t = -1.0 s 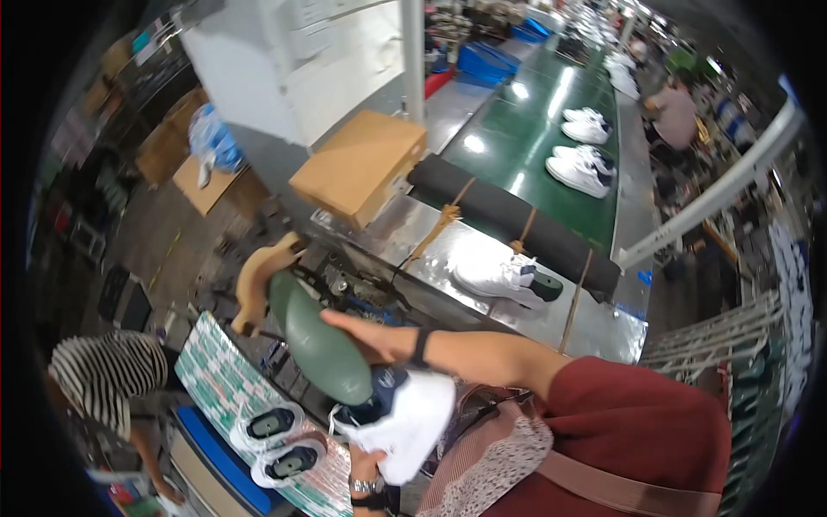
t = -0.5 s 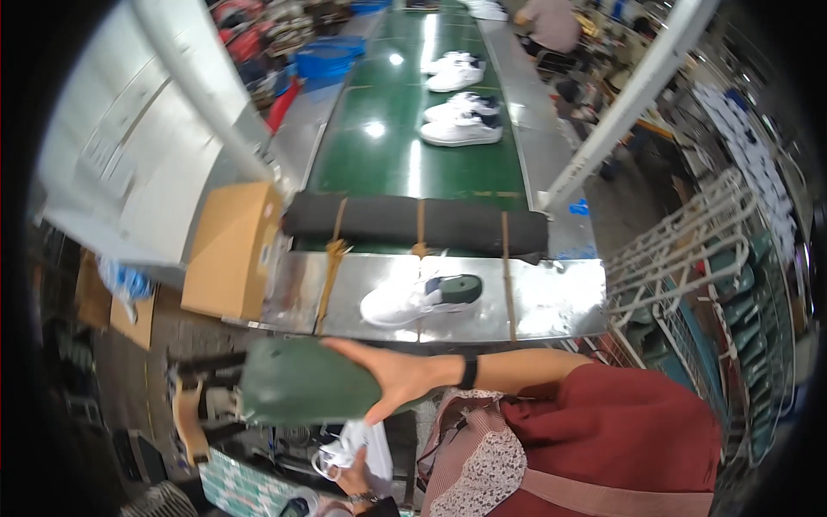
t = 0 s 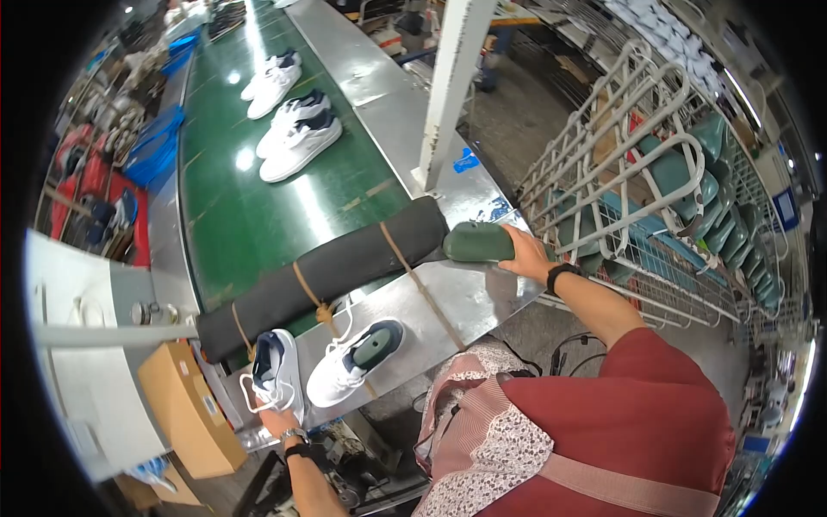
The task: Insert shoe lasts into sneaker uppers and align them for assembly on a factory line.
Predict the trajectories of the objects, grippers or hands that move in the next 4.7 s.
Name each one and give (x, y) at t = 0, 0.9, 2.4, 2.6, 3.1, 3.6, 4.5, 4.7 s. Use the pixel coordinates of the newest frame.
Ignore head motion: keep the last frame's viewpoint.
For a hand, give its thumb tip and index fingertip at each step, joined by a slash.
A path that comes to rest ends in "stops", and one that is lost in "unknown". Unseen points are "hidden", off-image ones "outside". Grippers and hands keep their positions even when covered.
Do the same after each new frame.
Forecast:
green shoe last: (482, 242) (476, 215) stops
white sneaker with navy lining: (351, 366) (375, 353) (328, 511) (326, 514) outside outside (276, 451) (230, 398)
green shoe last: (372, 346) (361, 370) hidden hidden hidden outside (449, 323) (508, 273)
left hand: (283, 408)/(258, 399) (383, 384)/(350, 380) outside/(335, 496) outside/(333, 498) outside/(316, 495) outside/(343, 499) (302, 474)/(268, 478) (254, 421)/(216, 429)
right hand: (501, 266)/(499, 221) (422, 299)/(413, 255) outside outside outside outside (442, 337)/(431, 308) (491, 295)/(486, 269)

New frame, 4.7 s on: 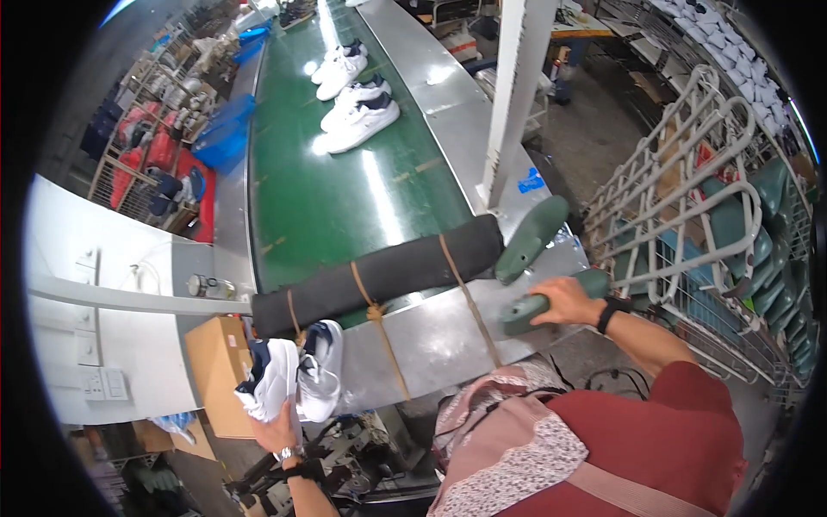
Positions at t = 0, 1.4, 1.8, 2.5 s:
white sneaker with navy lining: (320, 370) (356, 280) (379, 198) (379, 198)
white sneaker with navy lining: (269, 380) (327, 242) (371, 162) (371, 162)
green shoe last: (553, 302) (545, 281) (545, 281) (535, 269)
left hand: (287, 404)/(249, 405) (340, 259)/(325, 254) (411, 232)/(406, 214) (410, 378)/(402, 372)
right hand: (534, 322)/(532, 296) (530, 311)/(536, 270) (546, 305)/(533, 293) (554, 276)/(550, 256)

